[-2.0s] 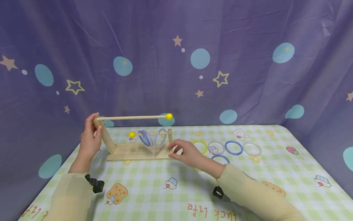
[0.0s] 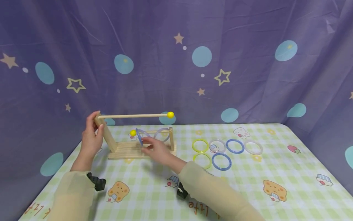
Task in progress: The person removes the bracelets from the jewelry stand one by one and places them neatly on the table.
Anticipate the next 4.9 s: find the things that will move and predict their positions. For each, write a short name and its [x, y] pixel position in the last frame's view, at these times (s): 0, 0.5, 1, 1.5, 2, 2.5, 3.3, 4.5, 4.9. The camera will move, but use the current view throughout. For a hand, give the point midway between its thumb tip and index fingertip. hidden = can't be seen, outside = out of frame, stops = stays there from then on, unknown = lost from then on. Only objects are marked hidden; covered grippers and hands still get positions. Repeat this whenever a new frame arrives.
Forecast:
blue bracelet: [140, 138] [138, 138] [138, 136] [136, 132] [133, 135] [140, 141] [171, 155] [235, 145] [245, 148]
right hand: [137, 144] [134, 143] [133, 140] [133, 136] [132, 137] [141, 142] [171, 150] [235, 140] [245, 143]

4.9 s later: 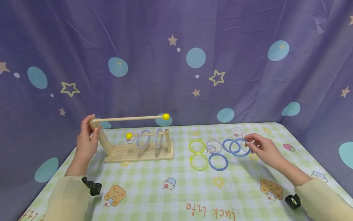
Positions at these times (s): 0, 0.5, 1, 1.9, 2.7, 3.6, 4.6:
blue bracelet: [240, 147] [244, 157] [242, 160] [240, 162] stops
right hand: [240, 142] [242, 149] [239, 152] [236, 155] [235, 153] [208, 147] [178, 150]

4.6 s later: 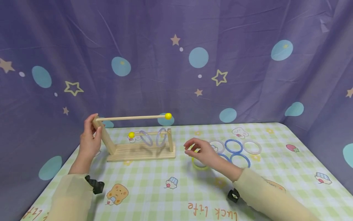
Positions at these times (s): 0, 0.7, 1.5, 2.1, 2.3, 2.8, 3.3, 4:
translucent lavender bracelet: [146, 138] [146, 138] [146, 138] [143, 138] [142, 139] [141, 139] [138, 138] [131, 138]
right hand: [180, 149] [164, 148] [148, 147] [143, 145] [140, 143] [133, 144] [134, 142] [132, 141]

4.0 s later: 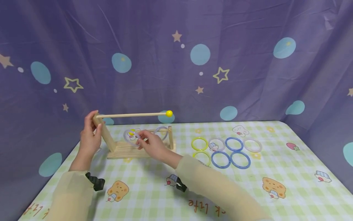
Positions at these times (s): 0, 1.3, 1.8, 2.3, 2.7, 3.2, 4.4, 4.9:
translucent lavender bracelet: [132, 136] [180, 148] [211, 140] [235, 141] [249, 143] [260, 151] [264, 163] [262, 162]
right hand: [133, 139] [182, 146] [213, 137] [237, 136] [250, 139] [262, 147] [259, 156] [257, 155]

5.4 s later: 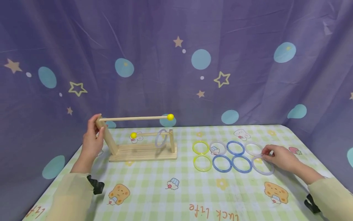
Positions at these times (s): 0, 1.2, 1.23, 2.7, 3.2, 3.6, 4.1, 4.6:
translucent lavender bracelet: [161, 138] [161, 138] [161, 138] [161, 138] [161, 138] [157, 139] [150, 139] [141, 139]
right hand: [258, 156] [211, 143] [210, 143] [159, 150] [151, 147] [151, 145] [146, 142] [137, 142]

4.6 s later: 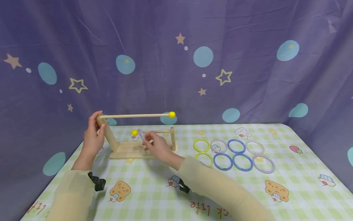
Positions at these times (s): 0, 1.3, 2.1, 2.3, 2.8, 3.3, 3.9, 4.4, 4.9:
translucent lavender bracelet: [142, 137] [143, 147] [179, 158] [190, 157] [205, 164] [207, 177] [210, 182] [208, 182] [207, 181]
right hand: [138, 140] [145, 146] [179, 153] [190, 152] [204, 159] [204, 167] [205, 172] stops

